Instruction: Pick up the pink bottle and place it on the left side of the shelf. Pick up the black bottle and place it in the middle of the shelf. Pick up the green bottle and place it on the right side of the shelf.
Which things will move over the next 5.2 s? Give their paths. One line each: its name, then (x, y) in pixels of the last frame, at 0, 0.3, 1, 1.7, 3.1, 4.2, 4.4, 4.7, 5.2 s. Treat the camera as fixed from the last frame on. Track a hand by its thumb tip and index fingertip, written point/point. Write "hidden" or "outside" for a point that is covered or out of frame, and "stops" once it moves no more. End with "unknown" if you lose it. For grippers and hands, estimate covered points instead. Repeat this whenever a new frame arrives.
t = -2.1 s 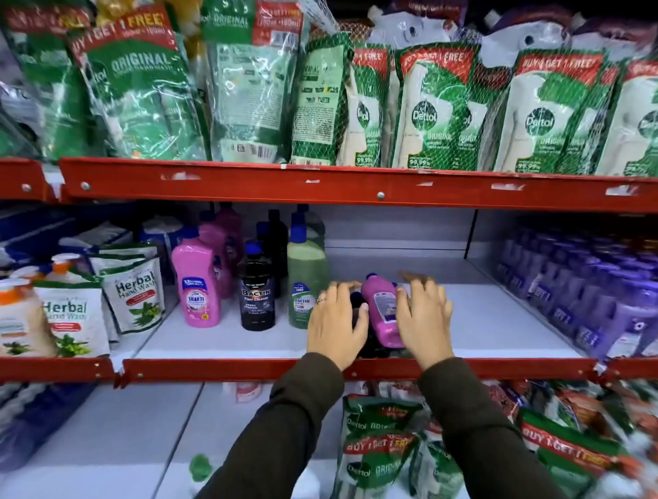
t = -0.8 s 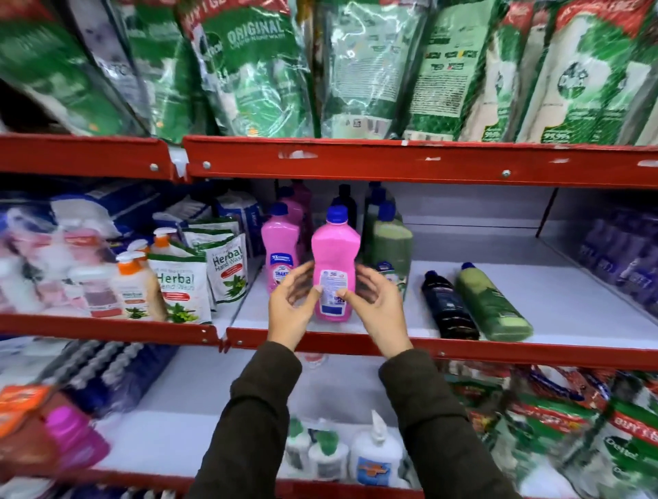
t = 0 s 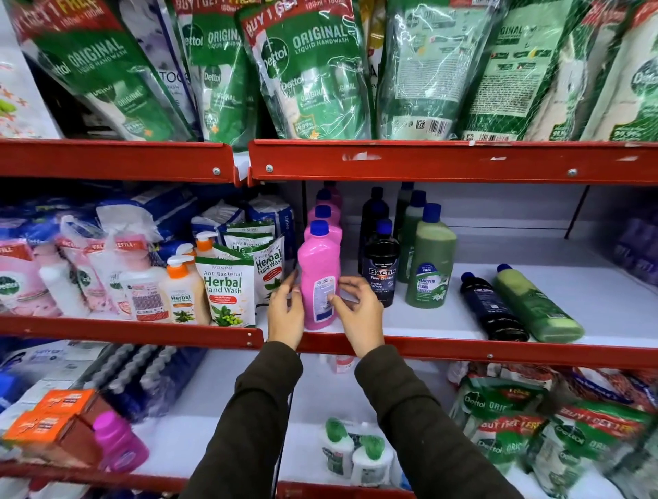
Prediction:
black bottle with blue cap: (491, 309) (491, 309) (491, 309) (484, 307) (384, 286) stops
green bottle with blue cap: (536, 305) (536, 305) (536, 305) (536, 305) (536, 305) (536, 305) (536, 305) (535, 304) (506, 270)
left hand: (297, 290)/(297, 272) (305, 294)/(301, 275) (304, 298)/(294, 287) (484, 308)/(476, 316) (366, 297)/(364, 285) (398, 298)/(396, 282) (465, 298)/(466, 278) (540, 305)/(521, 315) (491, 307)/(477, 280)
right hand: (332, 297)/(340, 282) (314, 314)/(324, 285) (344, 300)/(350, 278) (502, 311)/(503, 316) (397, 313)/(398, 287) (461, 293)/(461, 275) (529, 292)/(531, 282) (546, 311)/(548, 317) (514, 307)/(525, 279)

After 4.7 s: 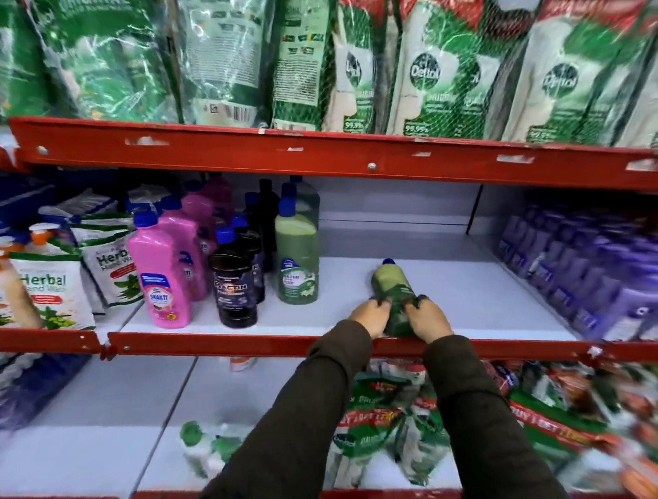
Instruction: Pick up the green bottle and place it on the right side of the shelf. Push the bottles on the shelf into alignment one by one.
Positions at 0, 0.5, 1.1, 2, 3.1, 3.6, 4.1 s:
black bottle with blue cap: (233, 280) (233, 280) (233, 280) (233, 280) (233, 280) (230, 282) (221, 289)
green bottle with blue cap: (397, 298) (360, 266) (302, 272) (295, 273) (294, 281) stops
left hand: (393, 300)/(385, 310) (344, 303)/(335, 275) (277, 296)/(279, 283) (272, 280)/(275, 266) (216, 301)/(220, 275) (175, 268)/(205, 256) (171, 291)/(188, 266)
right hand: (406, 305)/(413, 311) (360, 303)/(378, 274) (306, 313)/(319, 283) (320, 298)/(321, 276) (290, 316)/(289, 291) (226, 281)/(244, 265) (225, 301)/(250, 277)

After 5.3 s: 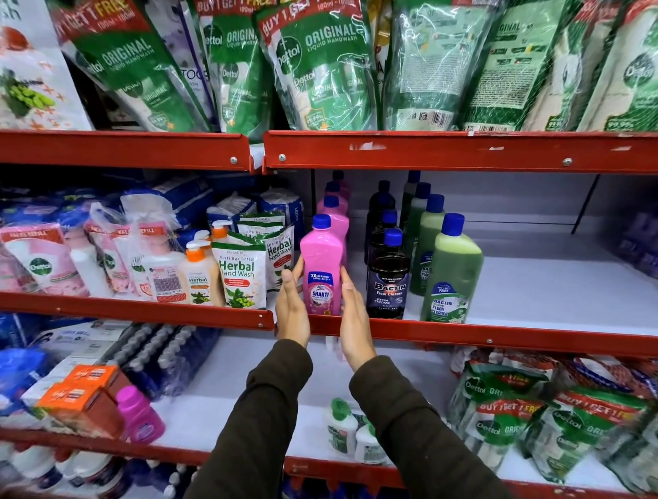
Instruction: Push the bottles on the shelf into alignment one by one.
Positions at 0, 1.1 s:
left hand: (288, 271)/(304, 257) (381, 292)/(380, 272)
right hand: (345, 280)/(339, 264) (454, 306)/(453, 289)

